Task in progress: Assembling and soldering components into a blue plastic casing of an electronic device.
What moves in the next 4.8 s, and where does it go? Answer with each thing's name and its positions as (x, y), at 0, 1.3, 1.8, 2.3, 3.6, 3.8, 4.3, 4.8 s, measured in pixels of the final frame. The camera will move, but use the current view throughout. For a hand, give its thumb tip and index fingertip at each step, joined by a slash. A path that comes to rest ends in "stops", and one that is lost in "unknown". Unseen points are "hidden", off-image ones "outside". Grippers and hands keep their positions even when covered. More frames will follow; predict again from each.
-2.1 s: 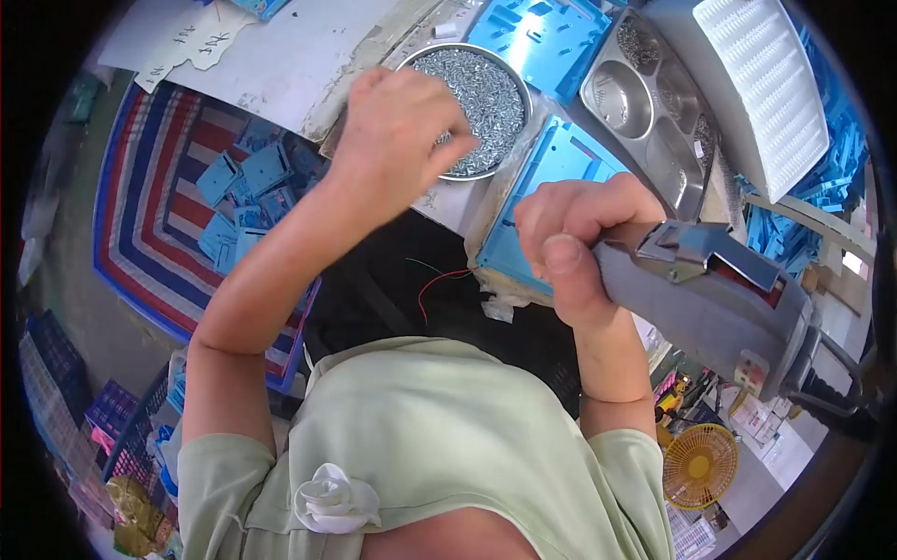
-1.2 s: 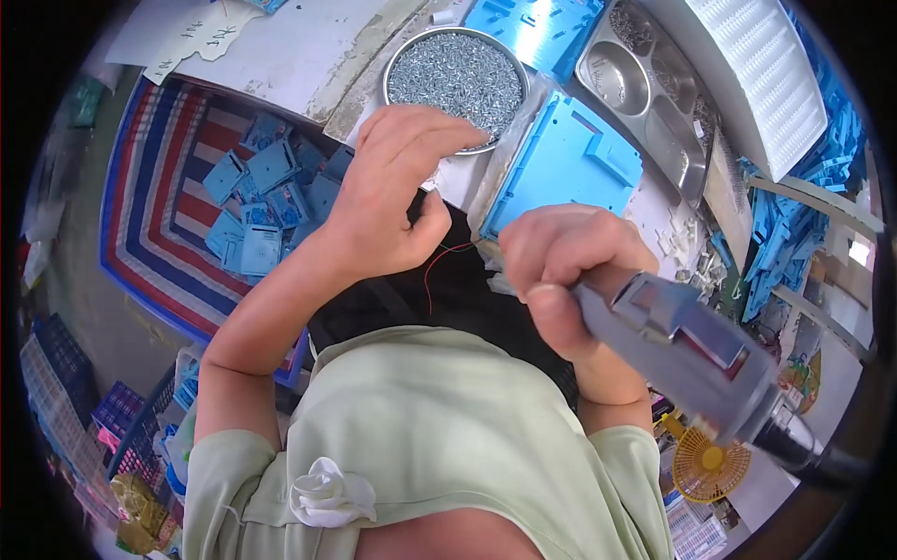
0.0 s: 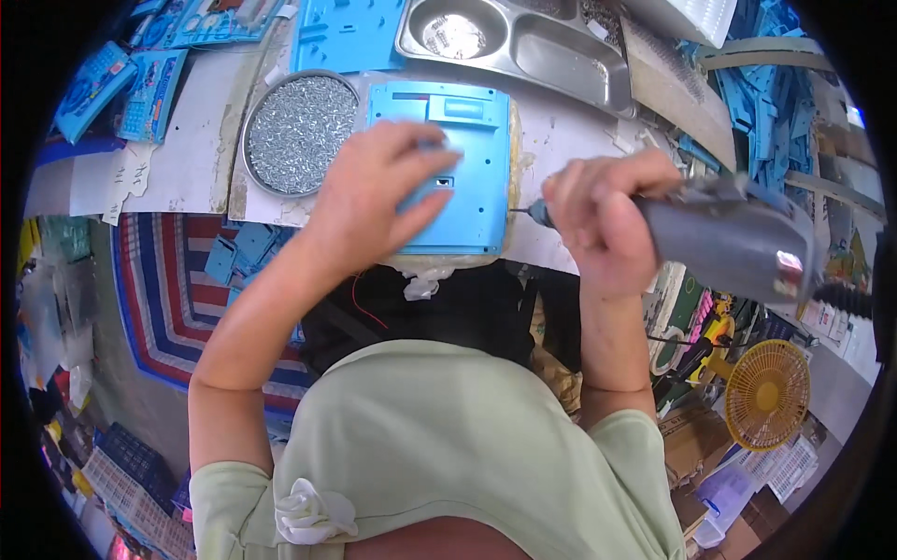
open blue casing with circuit board: hidden outside (330, 19) (462, 183) (432, 167) (438, 170) (430, 169) (430, 168)
left hand: (435, 196)/(456, 158) outside (397, 48)/(352, 43) (403, 271)/(417, 257) (434, 295)/(453, 279) (413, 295)/(445, 275) (426, 314)/(443, 300) (383, 325)/(378, 323)
right hand: (610, 198)/(612, 175) (730, 106)/(805, 99) (387, 107)/(387, 37) (514, 140)/(520, 160) (472, 242)/(460, 216) (476, 253)/(453, 236) (479, 248)/(462, 229) (384, 265)/(383, 245)

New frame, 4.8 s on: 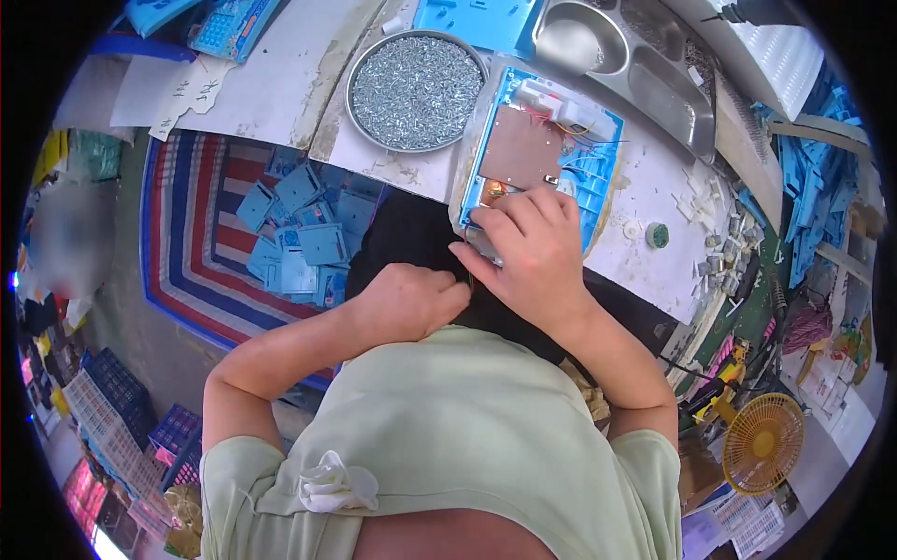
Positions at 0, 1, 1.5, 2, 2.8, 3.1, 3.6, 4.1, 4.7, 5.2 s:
open blue casing with circuit board: (544, 161) (530, 182) (538, 171) (540, 166) (555, 165) stops
white plastic latch: hidden hidden hidden hidden (701, 215) (708, 223) (646, 243) (646, 252) (649, 267) (650, 267)
left hand: (444, 303)/(441, 299) (454, 253)/(460, 239) (456, 242)/(461, 226) (453, 240)/(466, 222) (544, 59)/(546, 51) (576, 36)/(584, 30) (557, 215)/(576, 224) (594, 176)/(586, 171) (581, 156)/(560, 152) (583, 173)/(575, 158)

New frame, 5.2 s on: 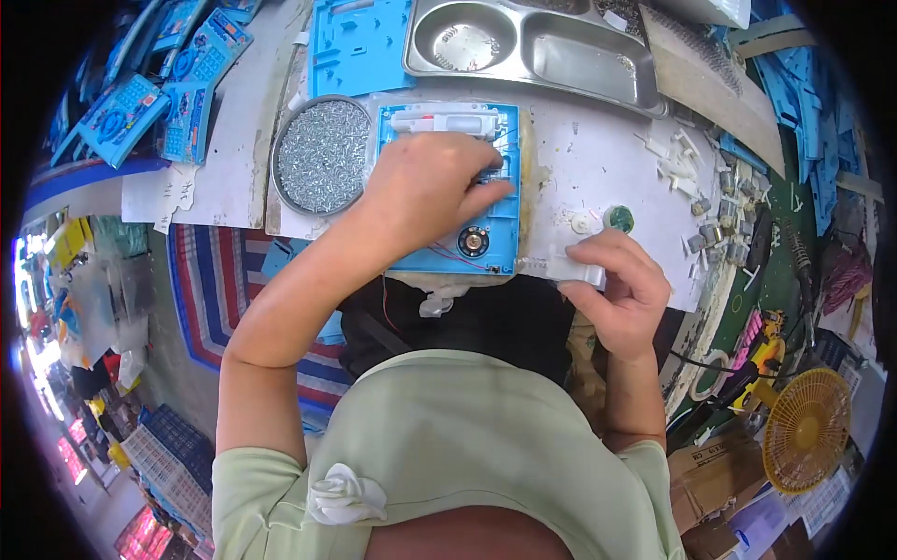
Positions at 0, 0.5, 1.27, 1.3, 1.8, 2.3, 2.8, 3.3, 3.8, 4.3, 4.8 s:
white plastic latch: (572, 269) (520, 212) (495, 208) stops
small metal solenoid: hidden hidden hidden hidden hidden (731, 242) (621, 216) (604, 249) (656, 236) (636, 224) (638, 217)
left hand: (498, 180)/(487, 167) (454, 188)/(458, 176) (467, 191)/(468, 184) (467, 192)/(468, 185) (467, 213)/(468, 201) (457, 229)/(467, 218) (539, 267)/(538, 235) (595, 276)/(591, 238) (650, 23)/(632, 14) (684, 104)/(688, 88) (492, 264)/(504, 241)
right hand: (557, 285)/(573, 248) (526, 232)/(528, 200) (511, 228)/(499, 201) (513, 227)/(500, 202) (517, 232)/(501, 211) (716, 238)/(724, 225) (607, 228)/(646, 187) (621, 263)/(628, 252) (666, 251)/(670, 214) (638, 243)/(638, 208) (629, 241)/(632, 195)

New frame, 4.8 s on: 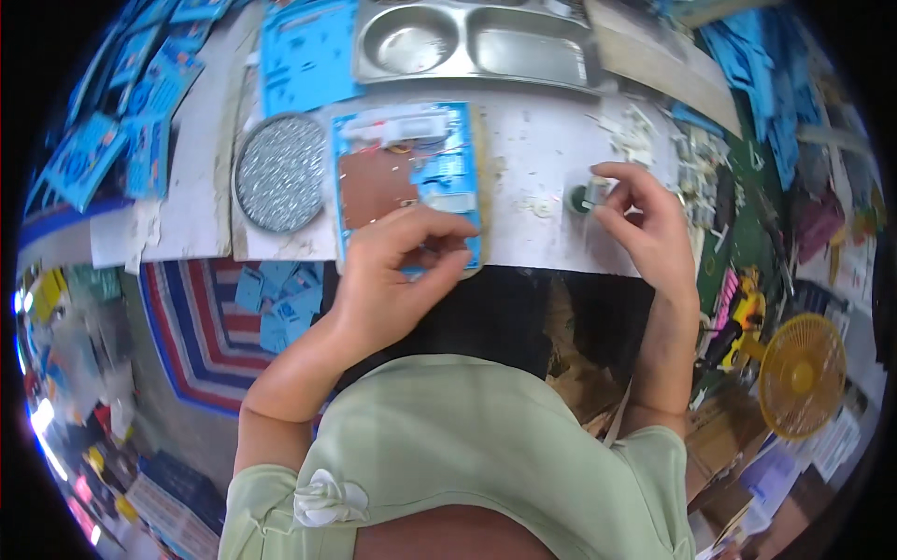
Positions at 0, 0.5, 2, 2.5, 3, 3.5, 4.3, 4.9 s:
small metal solenoid: (597, 193) (479, 230) (543, 216) (453, 166) (456, 167) stops
left hand: (458, 259)/(467, 235) (460, 263)/(455, 223) (443, 174)/(450, 154) (381, 230)/(385, 209) (382, 239)/(391, 212) (382, 234)/(392, 215) (382, 212)/(379, 182) (423, 168)/(430, 151)
right hand: (591, 218)/(588, 173) (482, 255)/(469, 202) (532, 225)/(553, 205) (458, 181)/(468, 154) (465, 178)/(471, 153) (450, 180)/(429, 150) (442, 157)/(437, 145) (448, 165)/(449, 149)

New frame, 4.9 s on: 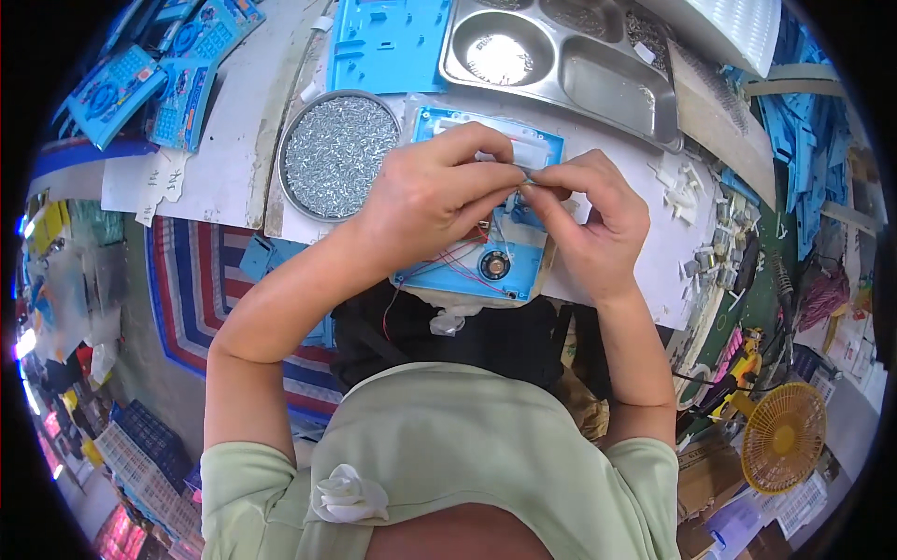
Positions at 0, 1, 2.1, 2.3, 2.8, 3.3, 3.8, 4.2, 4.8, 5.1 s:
black soldering iron: hidden (787, 298) (787, 298) (787, 298) (779, 359) (603, 299) (591, 293) (601, 292) (615, 283) (611, 277)
left hand: (499, 186)/(512, 173) (503, 203)/(522, 191) (510, 199)/(523, 190) (509, 198)/(520, 190) (510, 199)/(520, 190) (505, 203)/(521, 192) (504, 205)/(524, 193) (503, 205)/(524, 192) (501, 195)/(525, 184) (502, 195)/(526, 184)
right hand: (526, 191)/(535, 177) (555, 196)/(568, 162) (756, 326)/(756, 312) (777, 334)/(767, 324) (783, 380)/(781, 373) (574, 299)/(607, 281) (563, 296)/(594, 275) (573, 296)/(605, 279) (586, 290)/(622, 273) (584, 284)/(619, 264)

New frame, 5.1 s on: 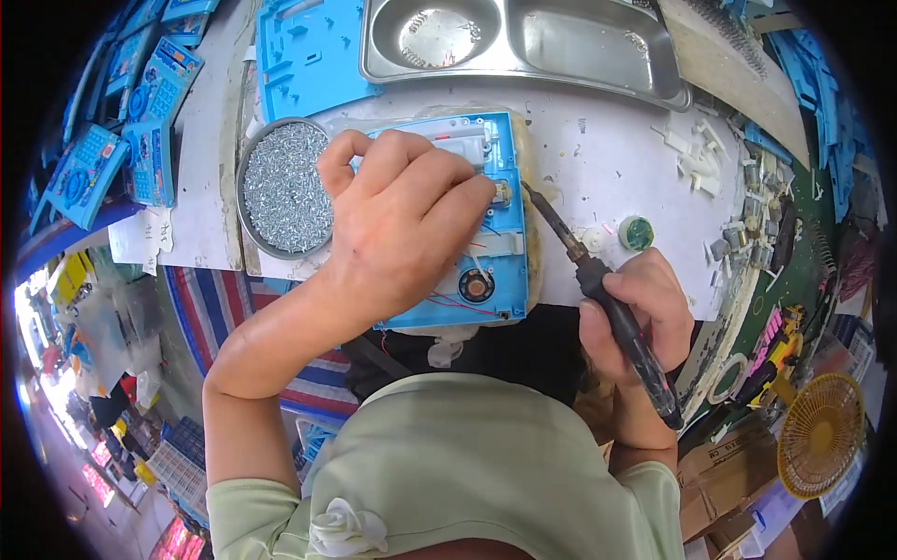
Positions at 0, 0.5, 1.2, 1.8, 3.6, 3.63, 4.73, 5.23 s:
black soldering iron: (603, 291) (596, 286) (581, 286) (581, 286) (634, 285) (638, 287) (486, 151) (576, 249)
left hand: (464, 199)/(483, 185) (469, 196)/(485, 181) (475, 200)/(478, 190) (468, 200)/(482, 186) (455, 232)/(488, 209) (456, 232)/(490, 210) (423, 188)/(420, 182) (427, 191)/(419, 189)
right hand: (575, 295)/(612, 274) (570, 293)/(602, 270) (558, 292)/(585, 274) (557, 294)/(587, 274) (616, 290)/(651, 263) (620, 291)/(655, 265) (459, 187)/(468, 115) (572, 264)/(610, 221)

